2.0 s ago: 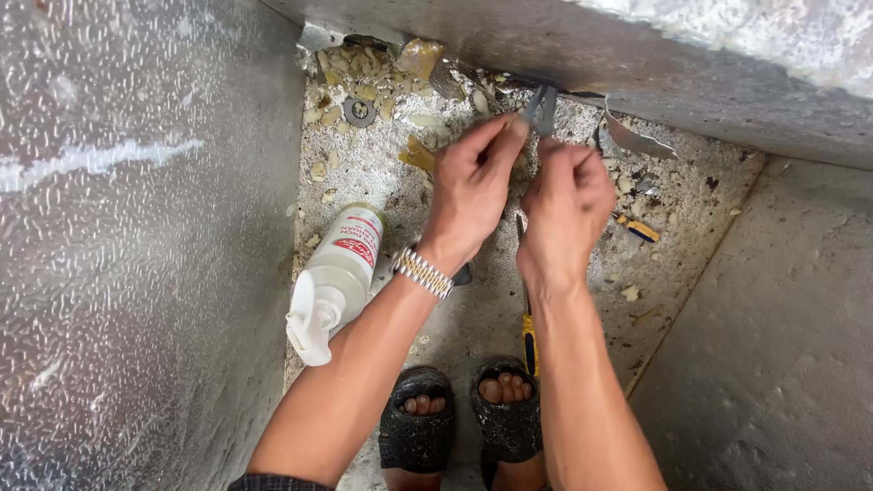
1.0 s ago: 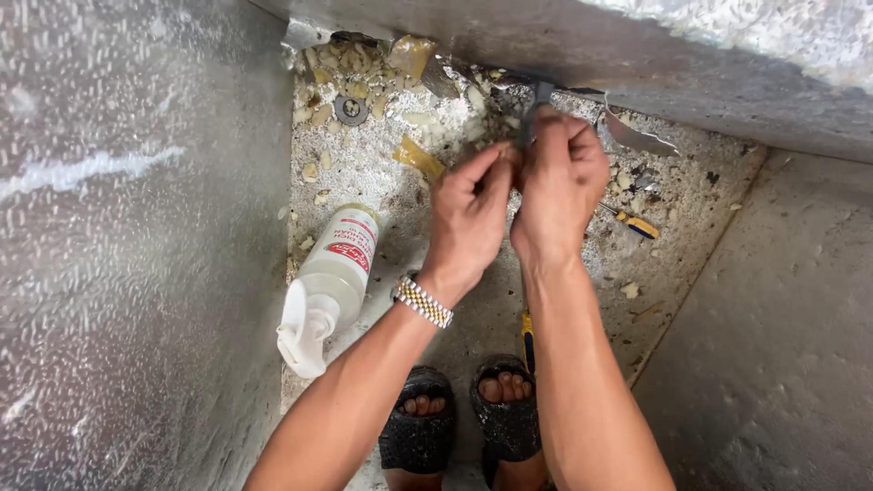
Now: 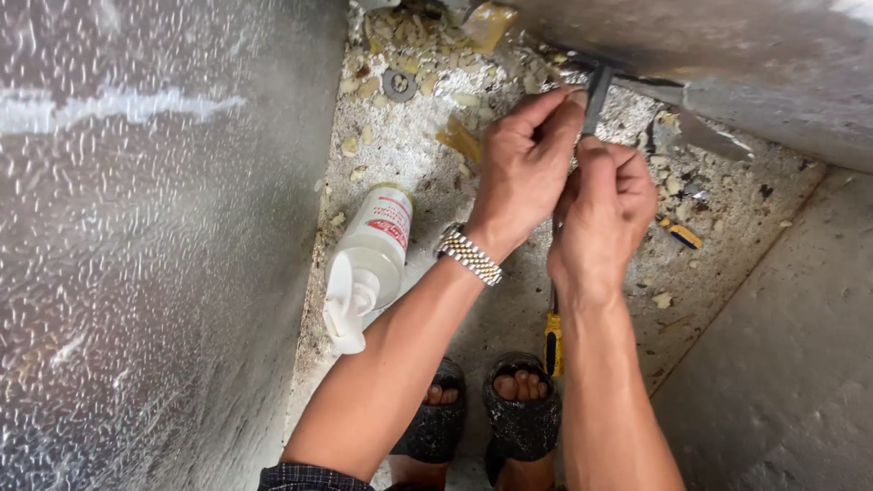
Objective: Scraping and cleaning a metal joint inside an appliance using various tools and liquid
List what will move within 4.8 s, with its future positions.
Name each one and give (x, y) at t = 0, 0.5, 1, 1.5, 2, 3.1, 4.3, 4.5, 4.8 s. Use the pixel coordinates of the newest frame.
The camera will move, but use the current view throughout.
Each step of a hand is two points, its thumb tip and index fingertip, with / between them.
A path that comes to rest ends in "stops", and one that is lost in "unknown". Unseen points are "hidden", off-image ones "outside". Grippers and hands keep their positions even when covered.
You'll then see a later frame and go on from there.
gray sandpaper strip: (596, 95) (615, 93) (599, 85) (597, 90) (592, 94) (594, 90) (588, 92) (577, 104) (574, 114)
left hand: (582, 113)/(594, 105) (586, 124)/(602, 121) (559, 139)/(570, 125) (558, 127)/(570, 122) (570, 109)/(582, 105) (556, 130)/(568, 120) (552, 140)/(566, 131) (548, 150)/(561, 138) (542, 155)/(552, 152)
right hand: (587, 153)/(585, 169) (612, 135)/(608, 166) (608, 97)/(600, 117) (609, 113)/(598, 130) (585, 138)/(580, 155) (595, 105)/(583, 121) (601, 93)/(586, 107) (602, 83)/(586, 100) (609, 79)/(596, 109)

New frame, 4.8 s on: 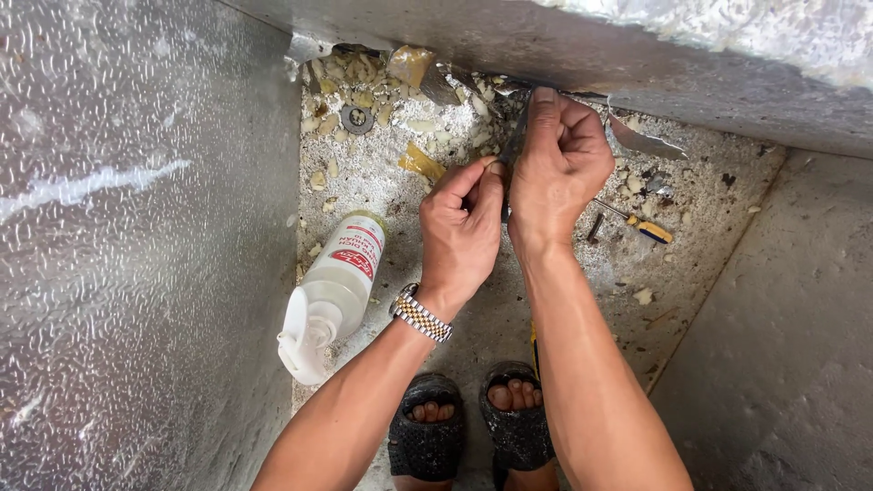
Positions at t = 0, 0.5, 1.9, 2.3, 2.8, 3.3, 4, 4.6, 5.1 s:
gray sandpaper strip: (518, 130) (522, 119) (544, 108) (545, 163) (566, 233) (555, 231) (537, 227) stops
gray sandpaper strip: hidden hidden hidden (482, 192) (482, 192) (481, 192) (524, 249) (511, 247) (500, 255)
left hand: (494, 171)/(505, 167) (491, 158)/(500, 144) (526, 145)/(534, 132) (494, 240)/(500, 241) (475, 268)/(485, 273) (462, 261)/(468, 255) (528, 263)/(537, 264) (509, 271)/(522, 267) (499, 273)/(509, 271)
right hand: (546, 94)/(538, 123) (544, 103)/(533, 114) (552, 138)/(549, 165) (554, 202)/(552, 221) (566, 249)/(579, 228) (482, 201)/(490, 190) (550, 274)/(543, 285) (515, 271)/(513, 268) (516, 312)/(563, 184)

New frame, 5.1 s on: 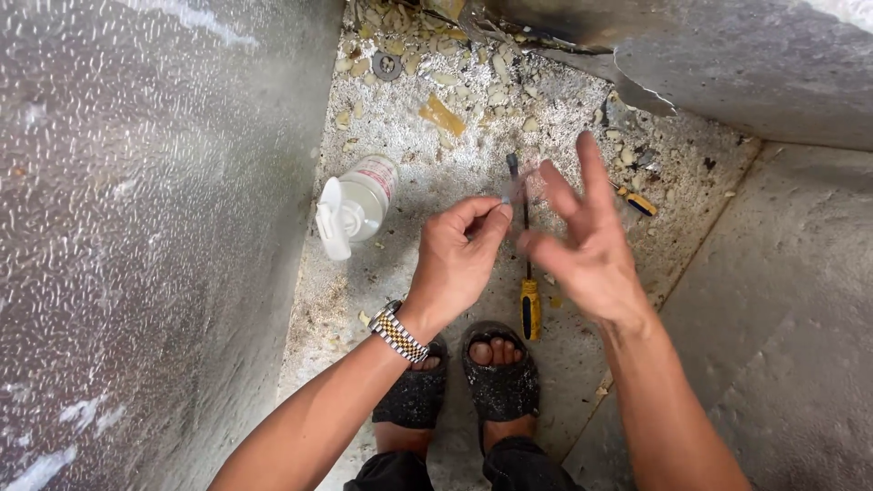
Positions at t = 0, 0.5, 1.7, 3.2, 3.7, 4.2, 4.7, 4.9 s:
gray sandpaper strip: (506, 199) (510, 197) (541, 187) (555, 123) (545, 161) (537, 168) (529, 176) (527, 176)
left hand: (504, 213)/(513, 214) (499, 224)/(507, 224) (529, 210)/(529, 235) (552, 122)/(564, 115) (544, 168)/(544, 150) (529, 172)/(532, 161) (528, 168)/(535, 162) (526, 163)/(533, 160)
right hand: (518, 239)/(570, 127) (551, 222)/(580, 161) (587, 173)/(595, 109) (557, 138)/(551, 138) (545, 166)/(538, 167) (526, 175)/(518, 179) (525, 177)/(517, 181) (526, 182)/(517, 189)

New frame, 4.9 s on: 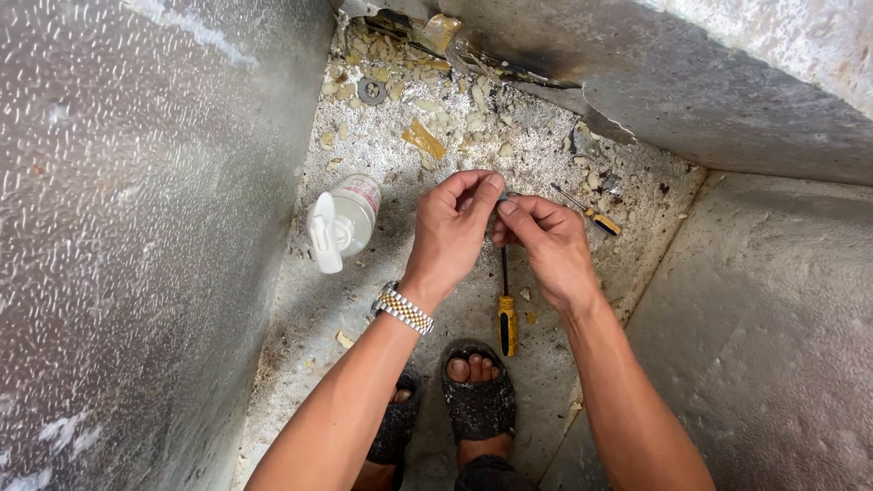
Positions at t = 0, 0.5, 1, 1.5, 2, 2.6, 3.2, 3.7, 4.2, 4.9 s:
gray sandpaper strip: (505, 196) (510, 197) (506, 192) (534, 122) (526, 102) (524, 101) (514, 87) (524, 87) (524, 92) (534, 84)
left hand: (505, 184)/(510, 181) (502, 183)/(506, 182) (501, 178)/(509, 176) (478, 151)/(488, 151) (460, 161)/(471, 159) (488, 134)/(491, 122) (494, 156)/(490, 142) (491, 192)/(490, 174) (476, 206)/(475, 190) (476, 208)/(475, 193)
right hand: (503, 202)/(495, 209) (506, 202)/(497, 213) (509, 199)/(498, 206) (540, 149)/(524, 163) (534, 117)/(522, 130) (538, 113)/(532, 129) (530, 103)/(516, 116) (529, 106)/(515, 126) (529, 112)/(512, 124) (551, 94)/(527, 106)

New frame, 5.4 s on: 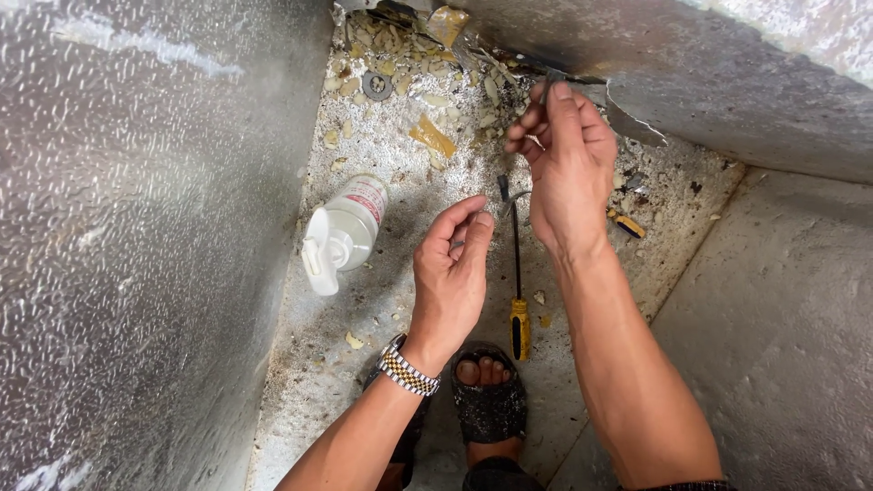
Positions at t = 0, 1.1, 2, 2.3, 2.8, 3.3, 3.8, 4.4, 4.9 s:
gray sandpaper strip: (552, 80) (553, 99) (560, 85) (552, 87) (554, 81) (551, 83) (546, 86) stops
small yellow-handled screwdriver: (626, 222) (626, 222) (626, 222) (626, 222) (626, 222) (626, 222) (614, 213) (597, 215) (587, 132)
left hand: (487, 220)/(489, 201) (485, 220)/(486, 204) (489, 219)/(493, 202) (494, 201)/(495, 182) (537, 120)/(543, 104) (548, 110)/(551, 101) (540, 112)/(540, 95) stops
right hand: (559, 90)/(532, 95) (563, 109)/(548, 124) (558, 106)/(537, 124) (546, 119)/(533, 125) (552, 99)/(543, 114) (547, 121)/(540, 105) (612, 240)/(630, 200) (599, 231)/(607, 218) (590, 135)/(602, 132)

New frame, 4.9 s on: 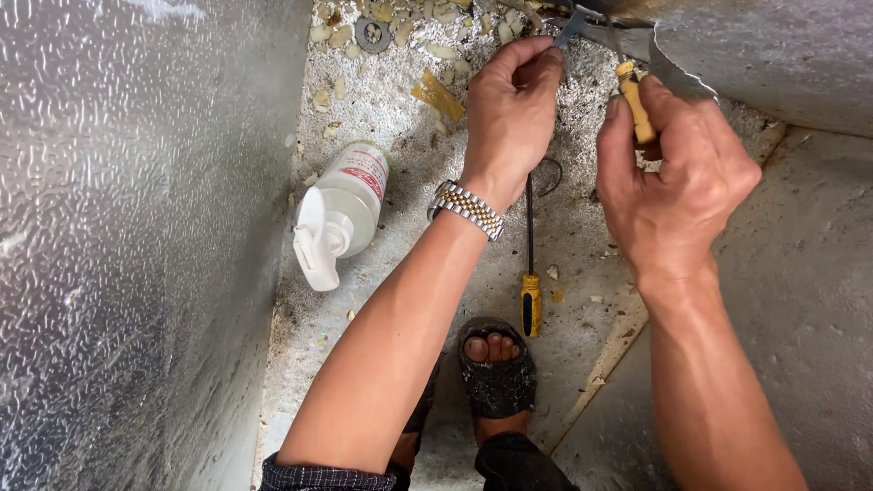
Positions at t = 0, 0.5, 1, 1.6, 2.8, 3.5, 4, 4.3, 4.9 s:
gray sandpaper strip: (569, 30) (573, 27) (574, 26) (582, 17) (572, 19) (583, 18) (580, 15) (575, 14) (573, 19)
small yellow-handled screwdriver: (630, 90) (651, 71) (655, 65) (649, 69) (627, 32) (645, 49) (629, 59) (637, 58) (647, 62)
left hand: (557, 65)/(560, 48) (560, 62)/(564, 45) (564, 57)/(564, 44) (580, 45)/(580, 31) (565, 57)/(563, 41) (593, 51)/(586, 22) (580, 31)/(583, 19) (574, 32)/(568, 31) (564, 49)/(548, 37)
right hand: (628, 93)/(644, 90) (649, 75)/(649, 66) (667, 65)/(664, 63) (679, 55)/(664, 91) (647, 16)/(639, 47) (678, 37)/(665, 102) (638, 67)/(653, 50) (653, 63)/(661, 52) (681, 62)/(665, 106)

